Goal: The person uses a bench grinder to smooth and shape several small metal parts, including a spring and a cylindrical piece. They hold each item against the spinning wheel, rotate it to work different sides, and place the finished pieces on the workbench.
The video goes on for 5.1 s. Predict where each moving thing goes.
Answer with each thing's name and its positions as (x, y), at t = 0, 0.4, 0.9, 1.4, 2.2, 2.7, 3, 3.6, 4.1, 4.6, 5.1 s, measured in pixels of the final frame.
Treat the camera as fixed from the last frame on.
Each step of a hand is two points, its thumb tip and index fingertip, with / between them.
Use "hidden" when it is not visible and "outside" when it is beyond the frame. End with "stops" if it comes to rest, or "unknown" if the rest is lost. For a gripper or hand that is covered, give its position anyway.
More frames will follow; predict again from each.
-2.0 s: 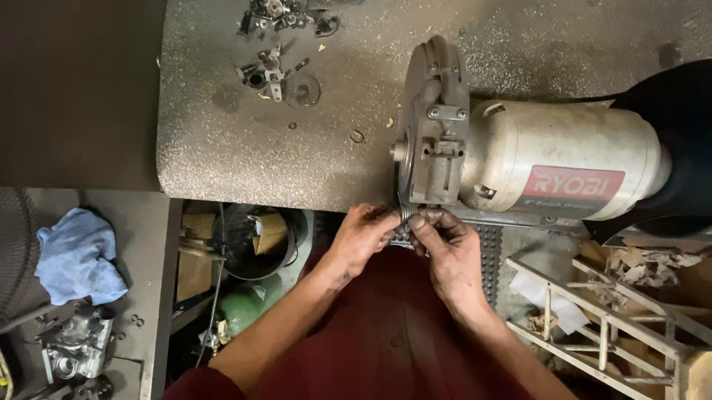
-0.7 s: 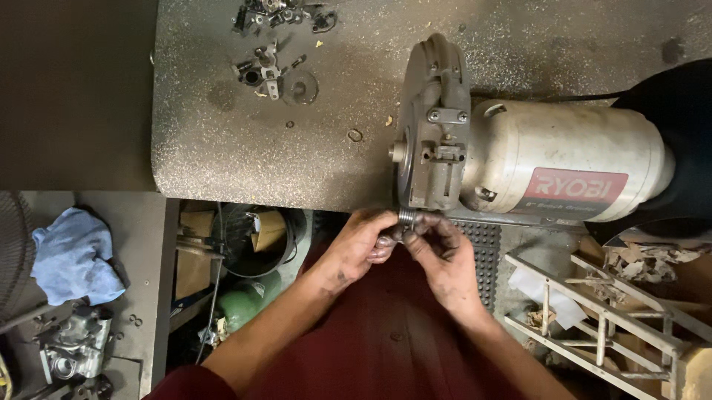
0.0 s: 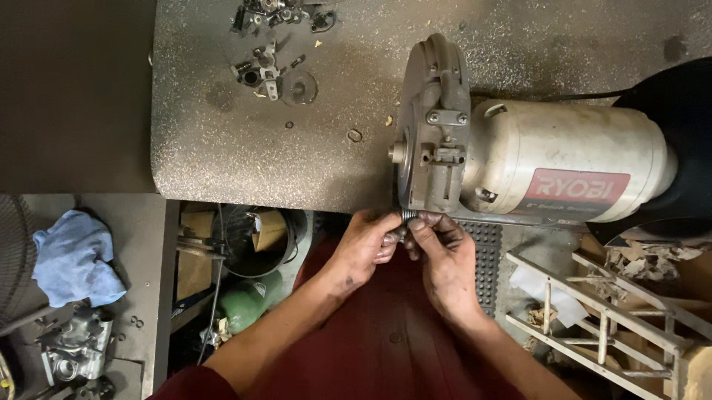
metal coil spring: (408, 217) (406, 216) (404, 215) (412, 217) (402, 217) (400, 217) (404, 214) (412, 217) (405, 216) (400, 218) (403, 254)
left hand: (402, 217)/(396, 226) (400, 216)/(393, 224) (397, 214)/(395, 223) (398, 213)/(398, 226) (394, 219)/(392, 225) (400, 225)/(402, 224) (408, 223)/(409, 226) (415, 221)/(416, 222) (411, 217)/(408, 217) (405, 218)/(405, 221) (391, 251)/(394, 252)
right hand: (416, 220)/(411, 223) (409, 227)/(410, 224) (406, 222)/(407, 222) (415, 223)/(413, 224) (405, 226)/(404, 230) (404, 228)/(410, 221) (414, 218)/(414, 216) (421, 229)/(427, 218) (422, 230)/(427, 232) (426, 232)/(426, 238) (412, 280)/(425, 241)

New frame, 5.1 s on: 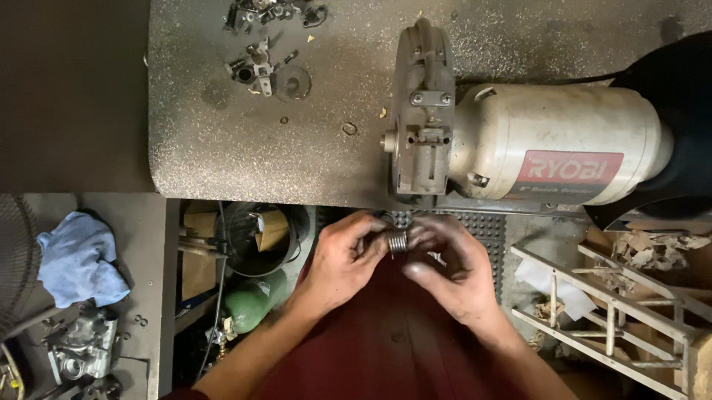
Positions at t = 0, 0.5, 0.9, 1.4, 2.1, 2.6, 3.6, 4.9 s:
metal coil spring: (397, 241) (398, 217) (394, 197) (407, 200) (393, 209) (405, 205) stops
left hand: (385, 239)/(388, 240) (383, 224)/(388, 207) (393, 200)/(391, 199) (399, 203)/(397, 203) (387, 221)/(385, 205) (396, 217)/(395, 208) (391, 209)/(394, 206) (399, 214)/(400, 202)
right hand: (407, 267)/(418, 228) (402, 230)/(403, 219) (395, 205)/(398, 205) (408, 206)/(410, 212) (407, 216)/(398, 221) (408, 214)/(413, 211) (409, 210)/(400, 212) (419, 210)/(407, 214)

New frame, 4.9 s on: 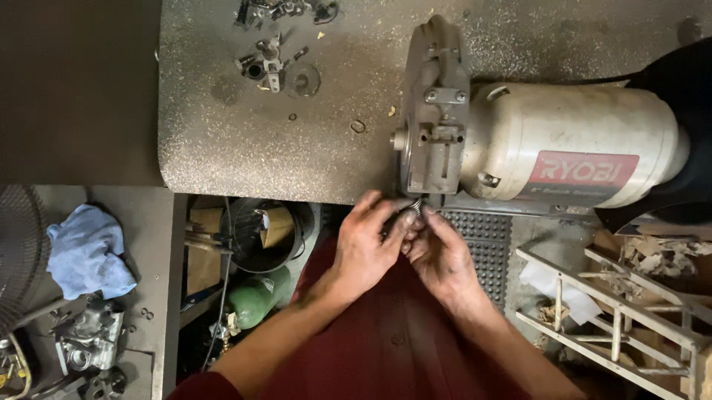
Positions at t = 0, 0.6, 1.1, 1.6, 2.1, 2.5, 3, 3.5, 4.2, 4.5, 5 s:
metal coil spring: (415, 208) (410, 201) (409, 202) (403, 204) (404, 202) (389, 223) (390, 236) (410, 212) (411, 205) stops
left hand: (411, 215)/(412, 203) (400, 207)/(388, 202) (395, 206)/(391, 205) (387, 212)/(382, 211) (387, 207)/(384, 207) (368, 228)/(366, 230) (380, 238)/(379, 230) (400, 226)/(396, 209) (400, 213)/(397, 208) (409, 215)/(402, 206) (411, 216)/(405, 206)
right hand: (429, 211)/(417, 214) (422, 204)/(417, 210) (421, 207)/(419, 216) (415, 213)/(408, 219) (414, 213)/(409, 219) (391, 239)/(377, 231) (389, 250)/(392, 237) (413, 227)/(413, 221) (416, 209)/(411, 217) (421, 212)/(418, 219) (424, 206)/(422, 216)

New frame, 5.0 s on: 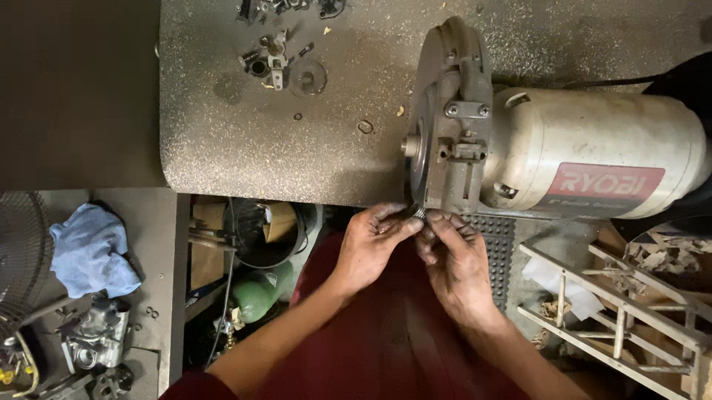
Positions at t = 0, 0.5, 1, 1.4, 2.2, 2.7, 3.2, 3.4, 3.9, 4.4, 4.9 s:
metal coil spring: (418, 212) (428, 222) (417, 240) (420, 222) (417, 217) (417, 213) (419, 229) (417, 247) (409, 247) (410, 253) (345, 229)
left hand: (418, 222)/(411, 211) (424, 232)/(414, 217) (414, 262)/(410, 228) (414, 232)/(415, 220) (411, 210)/(409, 215) (414, 206)/(408, 210) (404, 232)/(403, 234) (403, 245)/(404, 239) (407, 266)/(403, 228) (404, 271)/(409, 238) (341, 247)/(340, 216)
right hand: (432, 212)/(430, 223) (442, 227)/(437, 236) (430, 254)/(435, 243) (432, 228)/(429, 219) (425, 215)/(423, 220) (423, 210)/(422, 218) (422, 244)/(428, 235) (416, 266)/(430, 247) (411, 264)/(428, 241) (418, 270)/(424, 258) (358, 249)/(358, 233)

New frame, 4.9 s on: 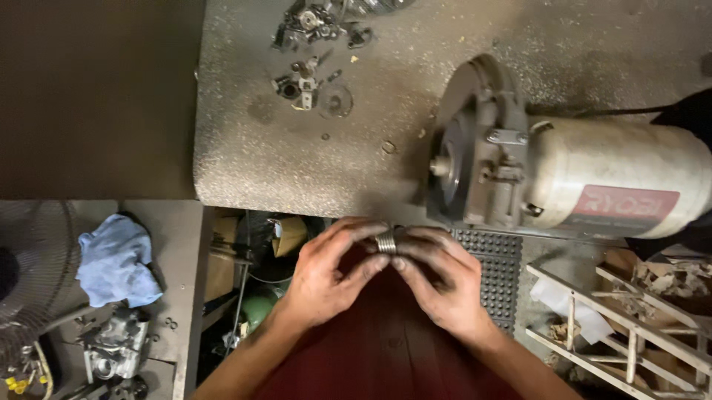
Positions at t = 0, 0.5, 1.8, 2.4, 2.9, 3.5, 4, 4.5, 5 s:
metal coil spring: (386, 241) (321, 202) hidden hidden hidden hidden hidden hidden hidden
flat silver metal lever bracket: (307, 84) (307, 84) (307, 84) (318, 103) (325, 136) (377, 217) (445, 227) (449, 229) (451, 231)
left hand: (384, 258)/(384, 229) (313, 216)/(311, 185) outside (323, 77)/(316, 69) (293, 107)/(305, 106) (353, 211)/(356, 215) (425, 218)/(423, 234) (426, 223)/(429, 231) (430, 229)/(433, 235)
right hand: (397, 261)/(396, 246) (330, 213)/(337, 193) (349, 193)/(349, 185) (333, 193)/(339, 186) (336, 178)/(342, 157) (392, 245)/(381, 237) (468, 251)/(460, 247) (470, 256)/(466, 249) (475, 258)/(468, 253)

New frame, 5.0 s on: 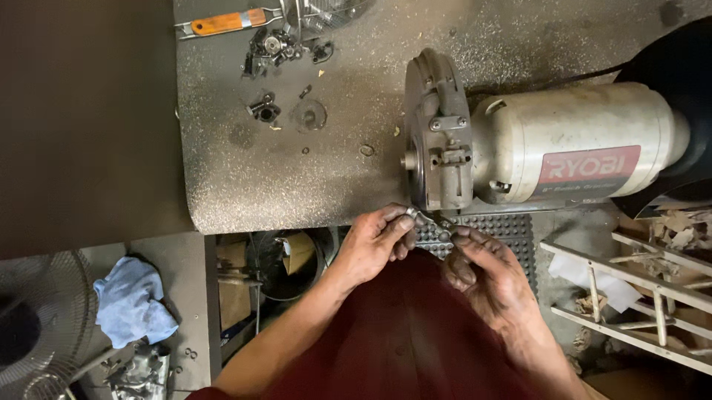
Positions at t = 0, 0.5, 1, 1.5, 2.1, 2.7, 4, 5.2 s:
flat silver metal lever bracket: (432, 221) (438, 220) (430, 216) (415, 210) (416, 212) (428, 216) (432, 217) (414, 210)
left hand: (411, 222)/(416, 228) (416, 224)/(421, 233) (408, 223)/(414, 229) (390, 195)/(399, 210) (388, 197)/(401, 209) (406, 202)/(417, 216) (409, 217)/(416, 232) (387, 213)/(400, 222)
right hand: (458, 243)/(451, 239) (468, 241)/(461, 243) (458, 235)/(463, 244) (436, 226)/(435, 232) (442, 224)/(438, 236) (443, 228)/(441, 252) (453, 232)/(449, 256) (434, 222)/(424, 240)

